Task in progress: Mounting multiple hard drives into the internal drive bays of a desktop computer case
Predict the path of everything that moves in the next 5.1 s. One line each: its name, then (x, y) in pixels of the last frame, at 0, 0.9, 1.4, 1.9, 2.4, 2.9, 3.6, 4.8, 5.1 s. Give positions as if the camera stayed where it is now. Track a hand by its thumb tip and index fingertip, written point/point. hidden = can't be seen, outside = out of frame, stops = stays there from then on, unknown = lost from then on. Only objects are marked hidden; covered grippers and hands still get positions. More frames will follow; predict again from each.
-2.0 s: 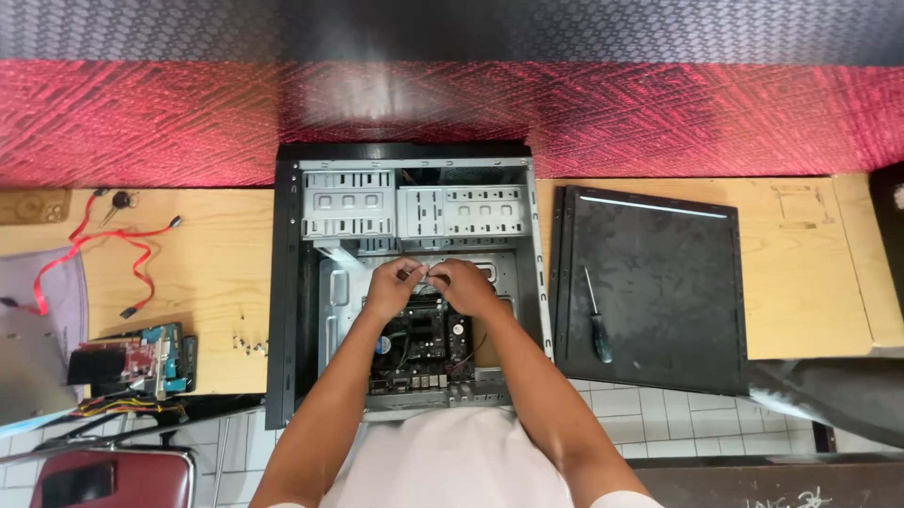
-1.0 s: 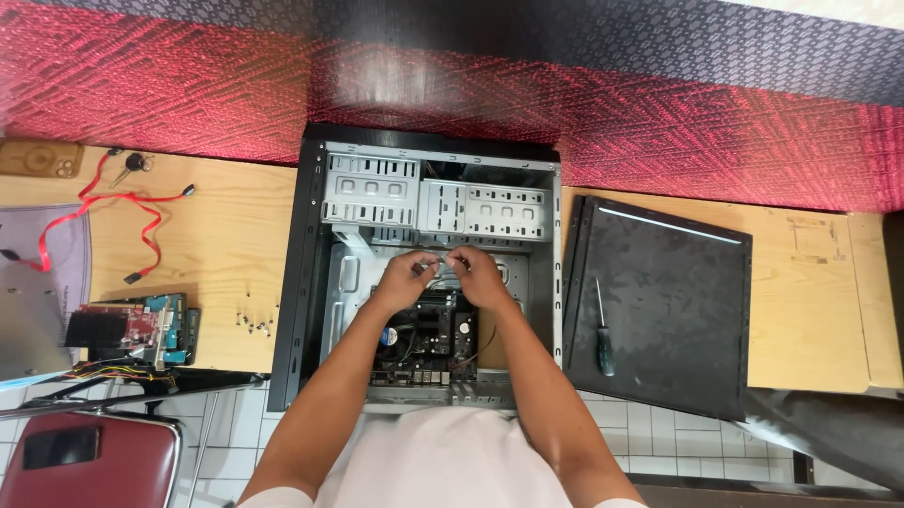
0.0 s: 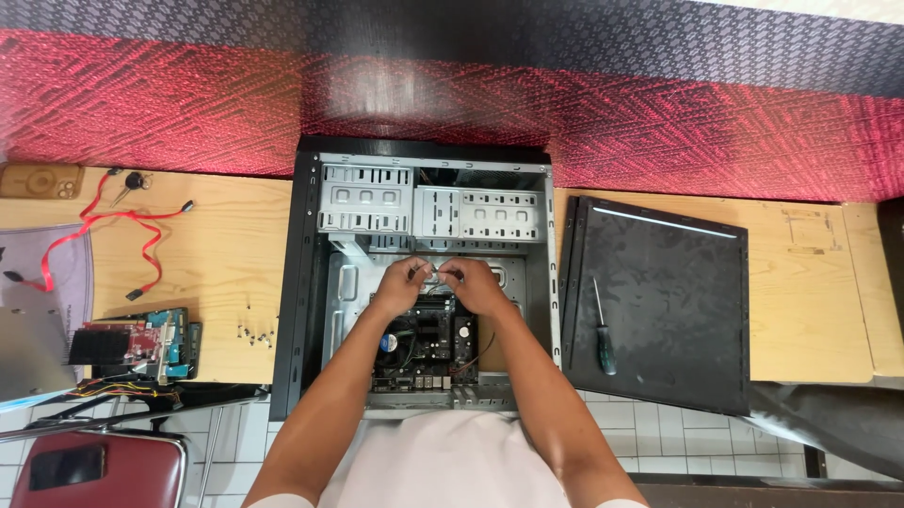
left hand: (426, 266)/(433, 273) (428, 267)/(433, 272) (429, 267)/(433, 276) (430, 266)/(432, 272) (429, 268)/(431, 276) (429, 270)/(432, 277) (436, 277)/(438, 276) (431, 291)/(431, 287) (433, 288)/(434, 282)

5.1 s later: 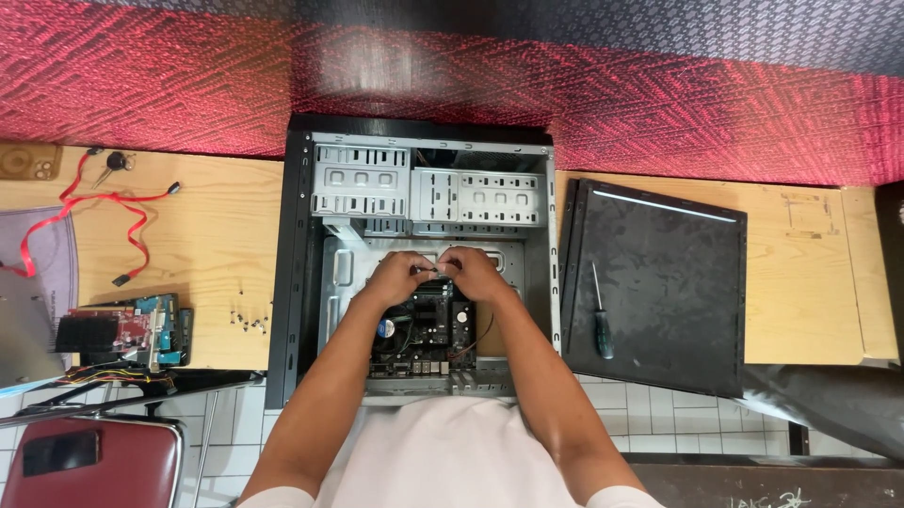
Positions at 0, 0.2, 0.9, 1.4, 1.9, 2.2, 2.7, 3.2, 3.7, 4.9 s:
right hand: (440, 267)/(437, 267) (440, 268)/(438, 268) (440, 275)/(437, 274) (441, 275)/(438, 276) (441, 279)/(438, 280) (442, 276)/(439, 278) (440, 279)/(436, 281) (438, 278)/(435, 279) (439, 277)/(436, 281) (444, 285)/(445, 292)

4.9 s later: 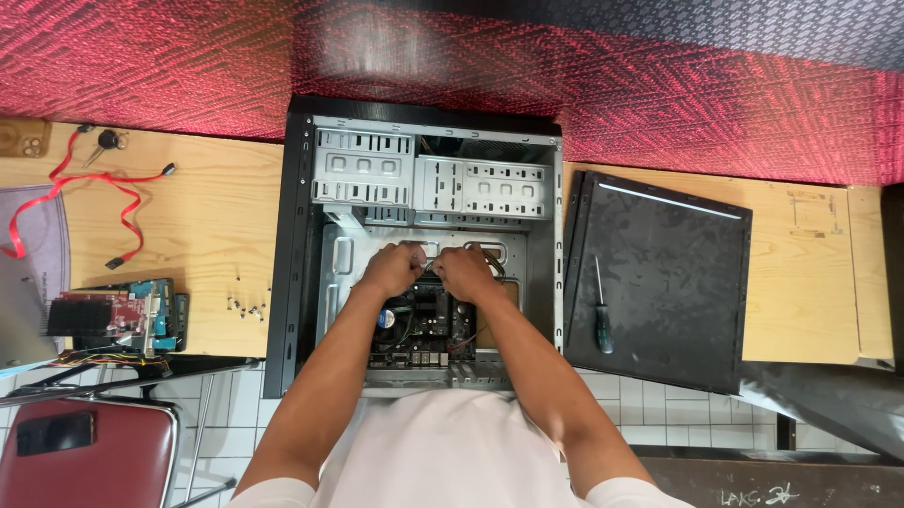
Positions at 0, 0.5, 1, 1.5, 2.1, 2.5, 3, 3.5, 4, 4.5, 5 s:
left hand: (417, 271)/(422, 264) (421, 271)/(425, 266) (421, 272)/(424, 269) (425, 269)/(428, 266) (430, 270)/(432, 269) (429, 271)/(431, 269) (429, 271)/(431, 269) (428, 274)/(429, 270) (413, 262)/(419, 247) stops
right hand: (444, 275)/(445, 282) (442, 273)/(443, 283) (438, 270)/(436, 279) (437, 266)/(434, 267) (438, 263)/(438, 271) (441, 262)/(438, 270) (440, 266)/(440, 273) (442, 270)/(438, 278) (444, 266)/(440, 276) stops

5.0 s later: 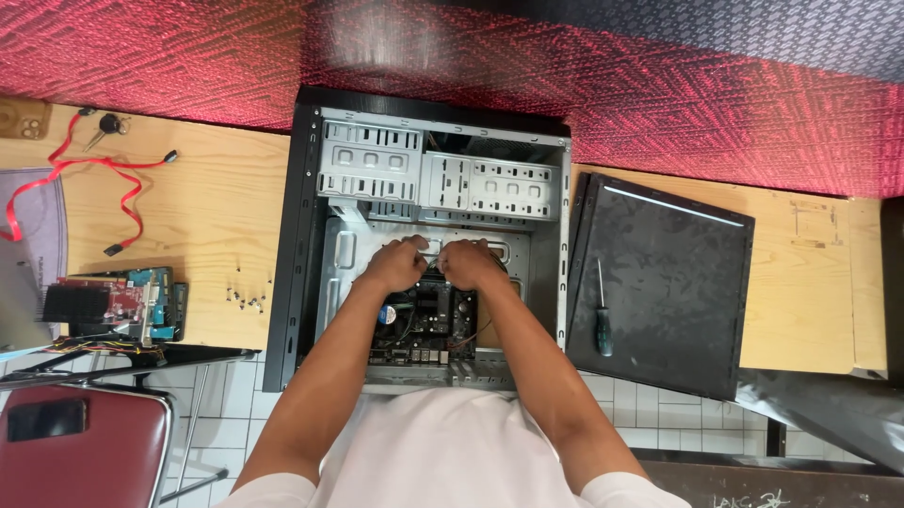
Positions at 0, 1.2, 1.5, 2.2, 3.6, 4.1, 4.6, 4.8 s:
left hand: (421, 263)/(423, 246) (424, 270)/(427, 263) (425, 271)/(426, 264) (429, 271)/(429, 263) (425, 270)/(431, 270) stops

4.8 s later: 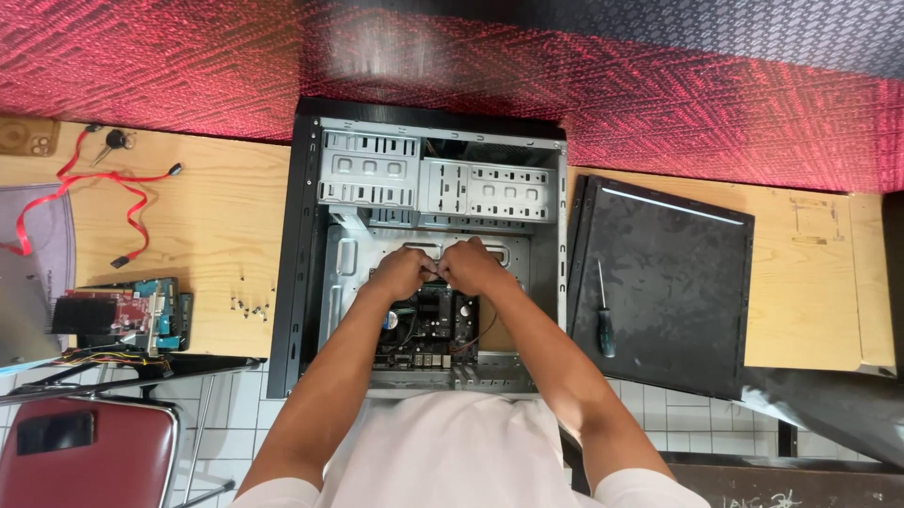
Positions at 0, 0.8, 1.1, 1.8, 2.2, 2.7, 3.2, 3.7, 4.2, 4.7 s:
left hand: (430, 277)/(434, 272) (420, 265)/(419, 260) (421, 265)/(419, 259) (423, 271)/(423, 260) (422, 272)/(423, 258) (421, 273)/(422, 259) (423, 274)/(422, 261) (424, 275)/(422, 262) stops

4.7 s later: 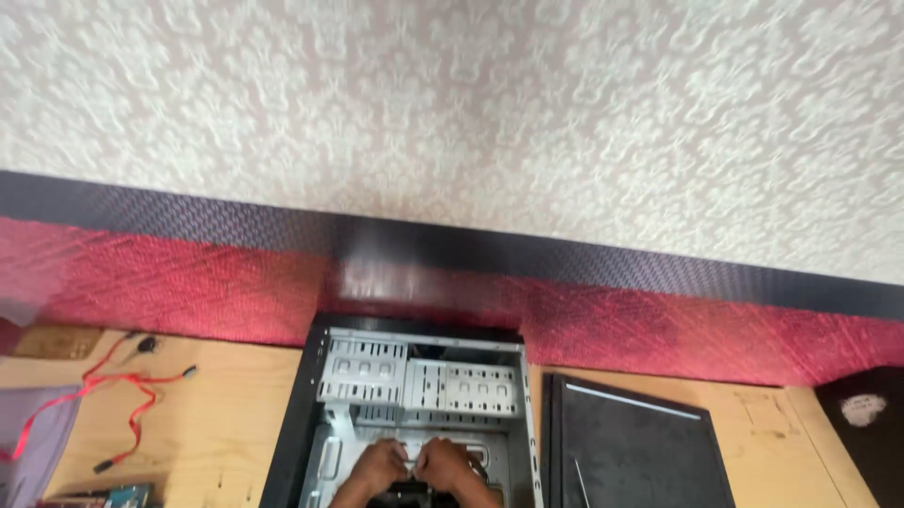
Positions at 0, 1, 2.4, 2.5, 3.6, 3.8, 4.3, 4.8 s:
thin wires with small black connectors: (412, 467) (411, 463) (414, 463) (414, 463) (415, 461) (414, 459) (417, 451) (425, 449)
left hand: (404, 476)/(405, 463) (409, 470)/(407, 465) (410, 470)/(409, 468) (410, 470)/(409, 468) (412, 467)/(407, 463) (413, 467)/(407, 462) (411, 456)/(409, 453) (411, 441)/(401, 444)
right hand: (418, 472)/(418, 475) (420, 471)/(419, 464) (420, 468)/(420, 465) (420, 469)/(420, 465) (421, 467)/(421, 463) (421, 465)/(420, 461) (423, 455)/(423, 449) (434, 445)/(443, 450)

